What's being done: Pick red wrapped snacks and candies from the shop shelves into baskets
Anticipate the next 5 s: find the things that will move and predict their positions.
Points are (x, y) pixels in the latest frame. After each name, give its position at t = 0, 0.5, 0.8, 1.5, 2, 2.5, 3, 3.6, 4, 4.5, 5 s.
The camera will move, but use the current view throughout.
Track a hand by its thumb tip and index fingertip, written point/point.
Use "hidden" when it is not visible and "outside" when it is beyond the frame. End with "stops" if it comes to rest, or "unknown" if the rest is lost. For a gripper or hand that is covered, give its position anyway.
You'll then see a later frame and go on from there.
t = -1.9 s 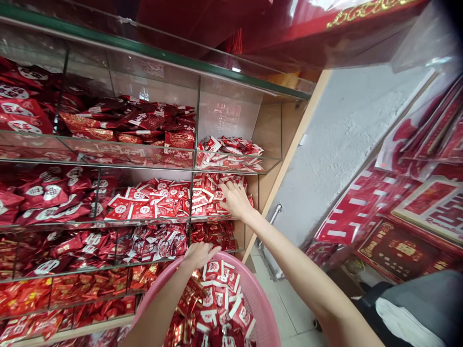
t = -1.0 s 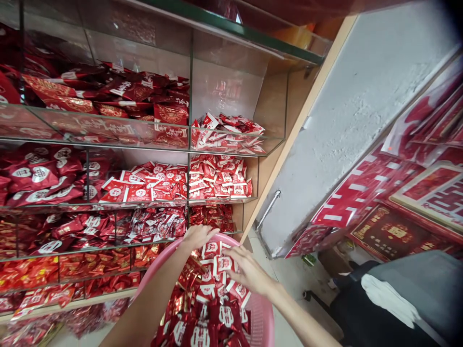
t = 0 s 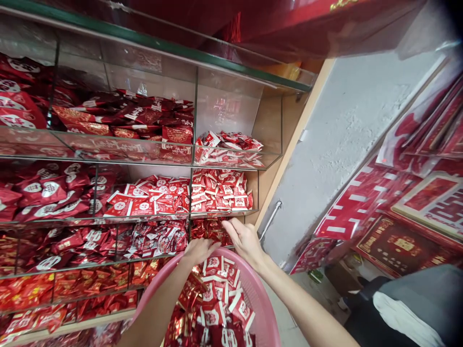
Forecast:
pink plastic basket: (208, 310) (207, 302) (207, 301) (206, 301) (206, 307) (207, 313) (207, 309) (206, 305) (206, 306) (206, 306) (206, 311)
red and white snack packet: hidden hidden hidden (214, 187) (218, 193) (227, 282) (227, 292) stops
red and white snack packet: hidden hidden hidden hidden hidden hidden hidden hidden hidden (234, 187) (232, 202)
right hand: (225, 230)/(224, 232) (201, 188)/(211, 179) (209, 188)/(214, 182) (220, 190)/(216, 183) (229, 195)/(230, 189) (236, 277)/(233, 274) (238, 277)/(236, 271) (228, 198)/(229, 191) (228, 194)/(226, 197) (234, 182)/(231, 184) (245, 199)/(242, 201)

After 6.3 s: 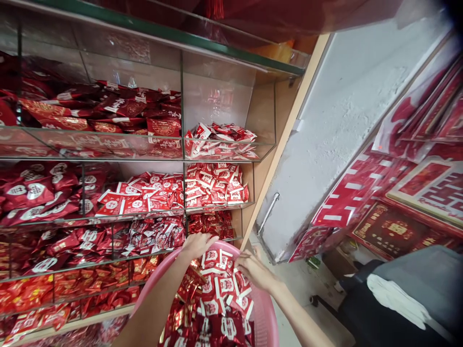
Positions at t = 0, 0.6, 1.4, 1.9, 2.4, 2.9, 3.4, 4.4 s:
red and white snack packet: hidden hidden hidden (234, 189) (222, 274) stops
right hand: (240, 265)/(237, 273) (238, 206)/(234, 204) (226, 183)/(229, 169) (234, 202)/(237, 181) (225, 284)/(222, 259) (226, 274)/(221, 255) (231, 197)/(234, 182) (232, 208)/(232, 188)

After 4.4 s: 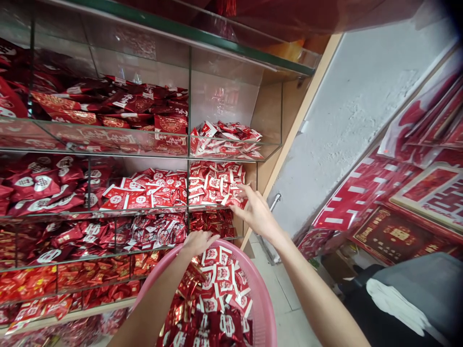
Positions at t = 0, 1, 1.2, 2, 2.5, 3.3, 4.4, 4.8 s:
red and white snack packet: (233, 198) (211, 260) (211, 265) stops
red and white snack packet: hidden hidden hidden (214, 181) (229, 200) (237, 258) (235, 263) (236, 265)
right hand: (234, 207)/(235, 186) (213, 279)/(204, 258) (211, 275)/(205, 250) (214, 189)/(209, 174) (228, 204)/(228, 190) (238, 258)/(233, 254) (239, 257)/(233, 253) (241, 242)/(236, 239)

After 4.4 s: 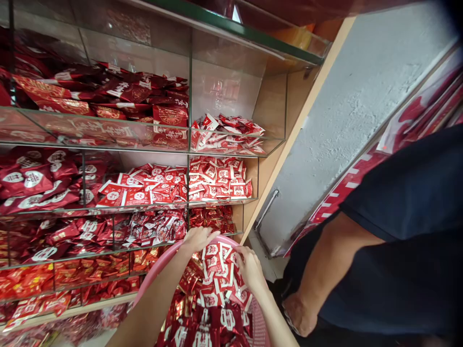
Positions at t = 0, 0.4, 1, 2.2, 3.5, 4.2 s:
red and white snack packet: hidden hidden (238, 188) (229, 235) (224, 250) (224, 250)
right hand: (240, 253)/(234, 248) (241, 238)/(237, 235) (238, 191)/(245, 188) (239, 235)/(246, 235) (225, 195)/(228, 193) (234, 174)/(237, 177)

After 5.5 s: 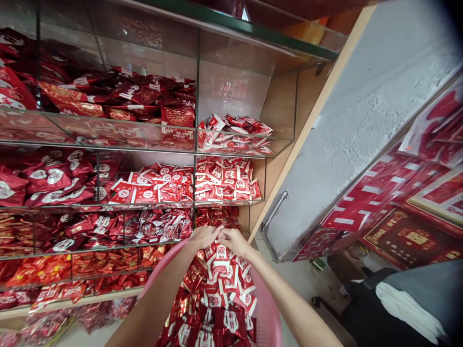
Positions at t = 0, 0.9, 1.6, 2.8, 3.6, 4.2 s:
red and white snack packet: hidden (216, 189) (226, 217) (233, 248) stops
right hand: (218, 239)/(220, 242) (210, 194)/(219, 186) (229, 214)/(221, 207) (236, 244)/(240, 247) (257, 178)/(255, 179) (258, 182)/(259, 185)

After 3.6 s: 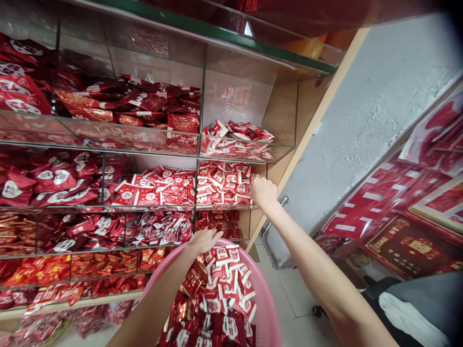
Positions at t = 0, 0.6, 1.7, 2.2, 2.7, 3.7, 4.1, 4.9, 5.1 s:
red and white snack packet: hidden (254, 192) (216, 297) (209, 310) stops
red and white snack packet: hidden hidden hidden hidden hidden (209, 174) (225, 199) (224, 289) (222, 288)
right hand: (258, 183)/(256, 183) (259, 187)/(260, 190) (221, 306)/(231, 312) (228, 272)/(233, 284) (214, 188)/(210, 187) (220, 169)/(218, 171) (240, 194)/(238, 196) (235, 290)/(233, 297) (231, 293)/(230, 301)

